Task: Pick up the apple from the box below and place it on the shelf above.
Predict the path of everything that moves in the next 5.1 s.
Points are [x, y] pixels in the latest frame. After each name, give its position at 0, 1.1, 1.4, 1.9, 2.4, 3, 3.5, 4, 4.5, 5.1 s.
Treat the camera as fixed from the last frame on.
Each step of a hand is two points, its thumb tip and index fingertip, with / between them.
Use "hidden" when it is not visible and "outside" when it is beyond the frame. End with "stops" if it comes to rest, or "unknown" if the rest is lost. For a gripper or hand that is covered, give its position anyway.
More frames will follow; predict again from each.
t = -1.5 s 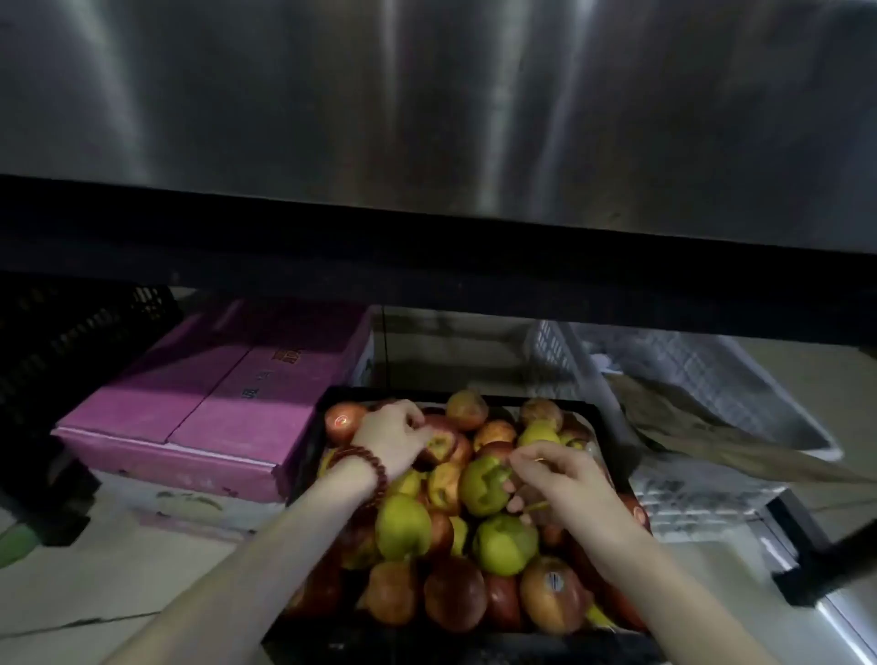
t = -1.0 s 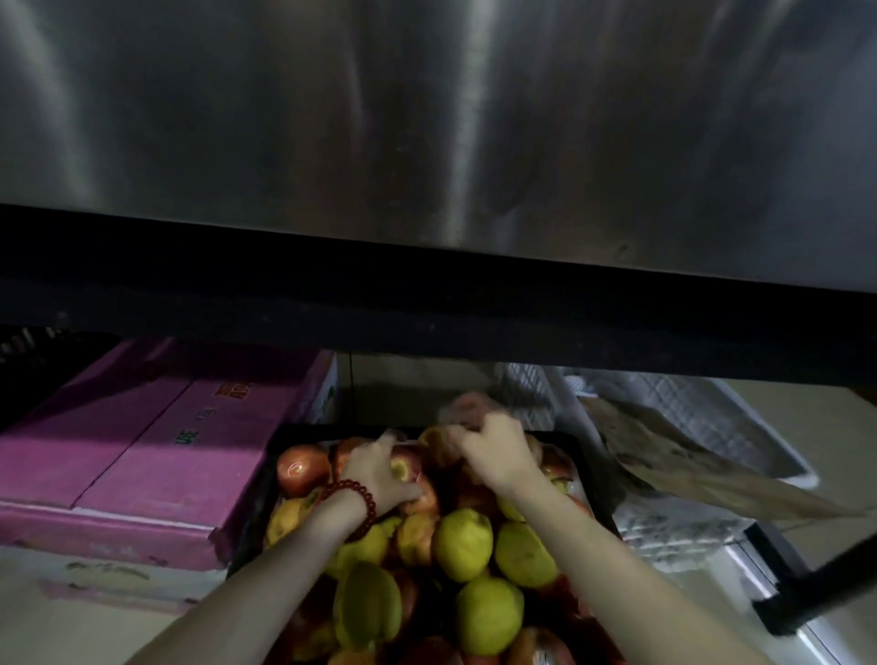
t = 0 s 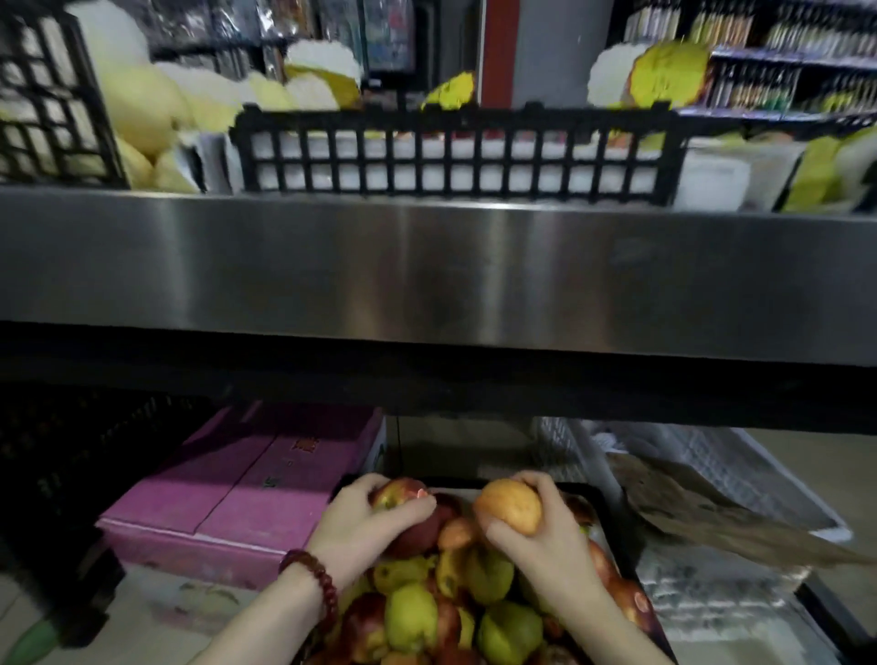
red-green apple: [401, 496] [455, 38] [419, 153] [452, 129] hidden hidden hidden hidden hidden hidden
yellow-orange apple: [508, 506] [604, 31] [516, 192] [499, 178] hidden hidden hidden hidden hidden hidden
red apple with sticker: [599, 562] [599, 562] [599, 562] [599, 562] [599, 562] [599, 562] [599, 562] [606, 573] [605, 536] [544, 514]
dark red apple: hidden hidden hidden hidden hidden hidden hidden [611, 640] [608, 636] [615, 603]
left hand: [443, 503]/[413, 496] outside/[464, 48] [475, 145]/[463, 158] [477, 97]/[473, 108] [484, 2]/outside [419, 507]/[443, 513] [542, 575]/[550, 583] [593, 569]/[612, 526] [607, 565]/[622, 514] [581, 530]/[544, 498]
right hand: [476, 531]/[503, 487] outside [508, 157]/[518, 153] [489, 106]/[506, 101] outside [526, 513]/[527, 522] [604, 607]/[607, 616] outside [625, 664]/[630, 594] [577, 632]/[607, 572]

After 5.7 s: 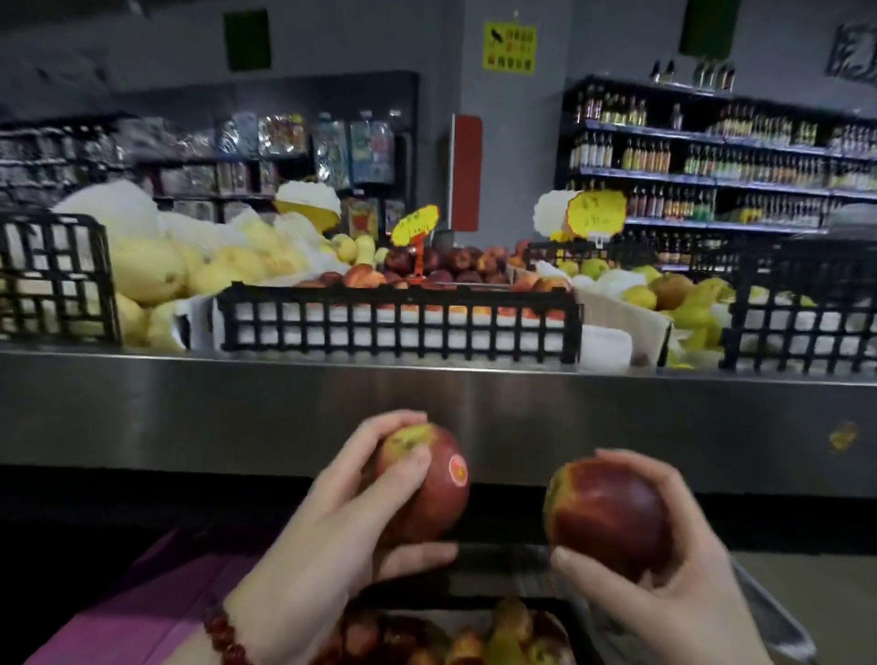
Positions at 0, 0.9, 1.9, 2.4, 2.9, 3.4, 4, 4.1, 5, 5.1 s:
red apple with sticker: [422, 480] [438, 255] [428, 286] stops
dark red apple: [607, 518] [495, 278] [490, 297] stops
red and yellow apple: outside outside outside outside outside outside outside outside [457, 232] [449, 198]
orange-red apple with white sticker: outside outside outside outside outside outside outside outside [575, 203] [557, 173]
left hand: [437, 468]/[448, 427] [461, 265]/[437, 253] [458, 189]/[473, 184] [446, 554]/[463, 547] outside outside outside outside [513, 227]/[475, 235] [490, 182]/[462, 207]
right hand: [563, 654]/[575, 470] [481, 291]/[506, 266] [484, 202]/[496, 188] [491, 553]/[498, 524] outside outside outside outside [567, 208]/[571, 172] [546, 167]/[555, 150]

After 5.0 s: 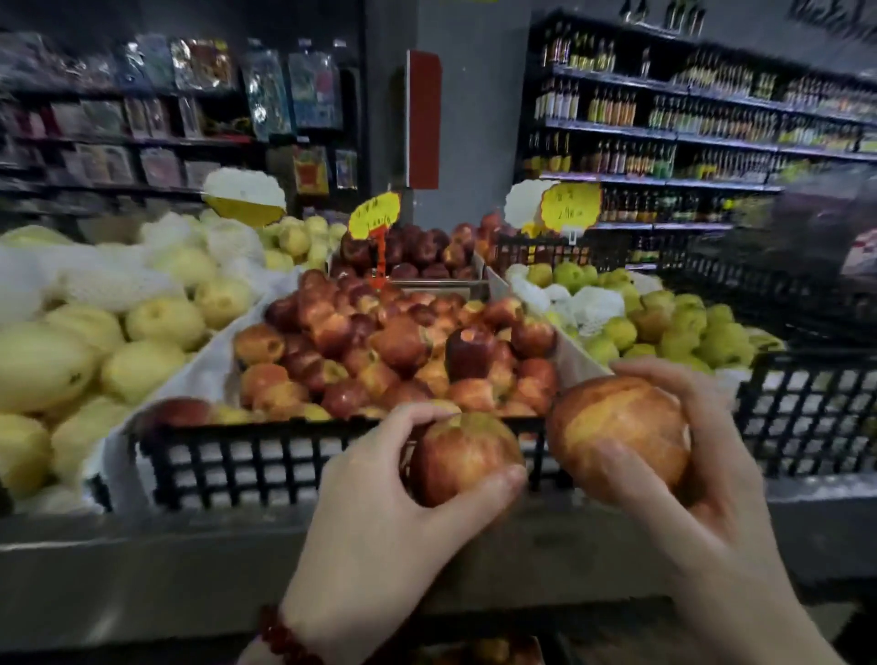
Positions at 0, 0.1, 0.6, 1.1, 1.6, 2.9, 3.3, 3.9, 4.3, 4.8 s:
red and yellow apple: [463, 459] [442, 352] [372, 299] [358, 312] hidden hidden hidden hidden hidden hidden
orange-red apple with white sticker: [617, 436] [584, 349] [516, 306] [519, 342] hidden hidden hidden hidden hidden hidden
left hand: [546, 501]/[479, 427] [502, 378]/[456, 356] [403, 310]/[366, 305] [376, 326]/[357, 317] [407, 248]/[400, 248] outside outside outside/[406, 663] outside outside
right hand: [612, 465]/[608, 378] [576, 365]/[577, 305] [492, 309]/[515, 291] [497, 352]/[531, 323] [487, 288]/[493, 278] outside outside outside/[475, 657] outside/[481, 646] outside

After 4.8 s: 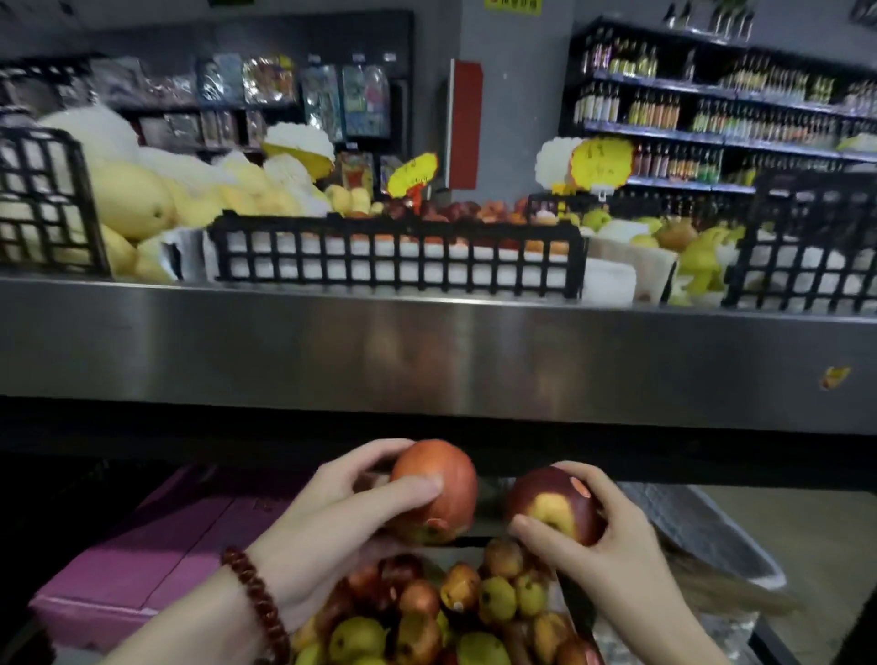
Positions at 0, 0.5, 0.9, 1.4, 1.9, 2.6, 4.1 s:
light red apple: [432, 490] [412, 119] [427, 203] [418, 227] hidden hidden hidden
dark red apple with yellow patch: [554, 506] [577, 114] [470, 209] [458, 233] [462, 240] stops
bright red apple: [317, 572] [317, 572] [317, 572] [317, 572] [317, 572] [317, 572] [316, 528]
left hand: [446, 501]/[442, 461] [436, 98]/[408, 116] [444, 208]/[428, 194] [426, 217]/[427, 201] [418, 110]/[430, 109] [368, 635]/[379, 625] [340, 543]/[301, 525]
right hand: [511, 554]/[538, 477] [533, 110]/[577, 110] [442, 206]/[474, 190] [451, 216]/[465, 203] [458, 119]/[457, 121] [415, 634]/[421, 632] [317, 623]/[335, 568]

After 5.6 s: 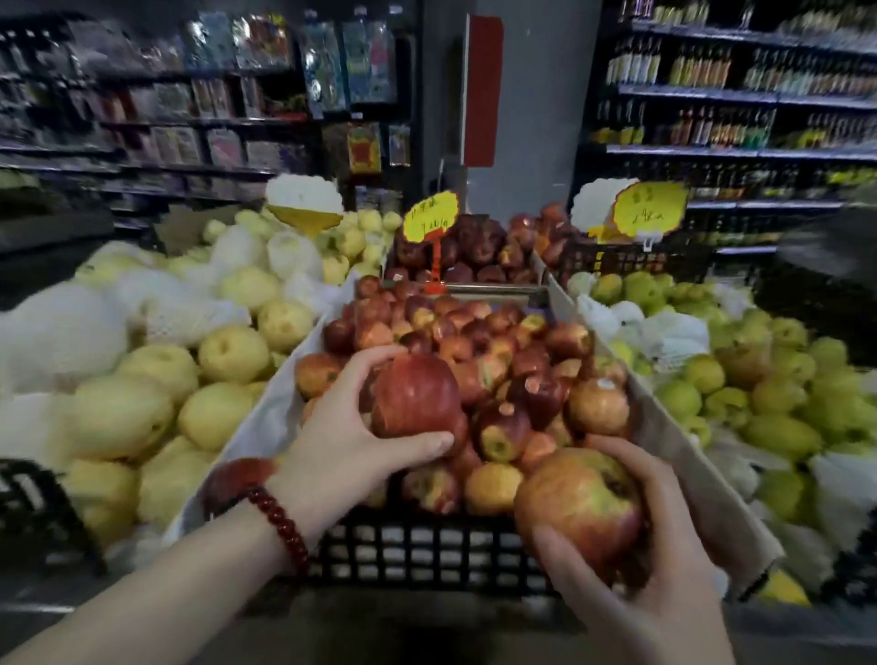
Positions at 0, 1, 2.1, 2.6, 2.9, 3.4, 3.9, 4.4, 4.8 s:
bright red apple: [415, 398] [452, 332] hidden hidden hidden hidden hidden hidden hidden
red-green apple: [580, 510] [505, 348] hidden hidden hidden hidden hidden hidden hidden
red-yellow streaked apple: outside outside outside outside outside outside outside outside [471, 594]
left hand: [465, 450]/[419, 350] [442, 339]/[443, 328] outside outside unknown
right hand: [529, 584]/[575, 448] [496, 360]/[514, 329] outside outside outside outside outside outside outside

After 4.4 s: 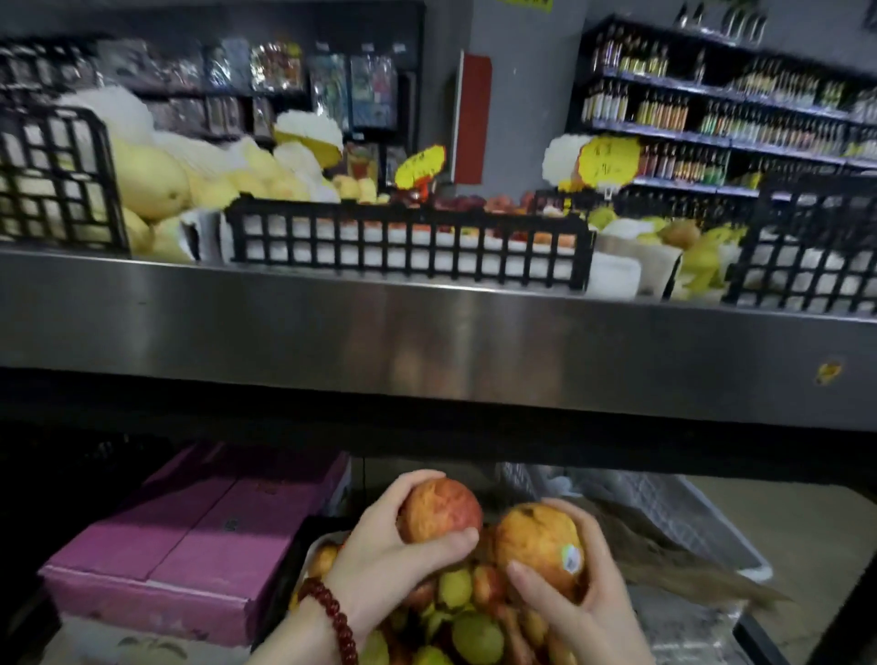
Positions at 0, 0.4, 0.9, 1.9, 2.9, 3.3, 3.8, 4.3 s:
red-yellow streaked apple: [440, 513] [439, 167] [454, 115] [483, 132] hidden hidden hidden hidden
yellow apple with sticker: [539, 546] [577, 220] [544, 155] [529, 181] hidden hidden hidden hidden
red apple with small sticker: [360, 543] [360, 543] [360, 543] [360, 543] [360, 543] [360, 543] [363, 542] [363, 519]
left hand: [483, 544]/[457, 481] [471, 231]/[440, 209] [483, 148]/[445, 151] [517, 165]/[507, 169] [437, 558]/[440, 569] [414, 619]/[422, 630] [379, 538]/[362, 521] [374, 513]/[367, 497]
right hand: [494, 607]/[528, 513] [545, 283]/[580, 209] [508, 154]/[553, 141] [537, 174]/[553, 169] [490, 565]/[490, 562] [467, 622]/[472, 620] [422, 573]/[423, 548] [409, 596]/[415, 540]

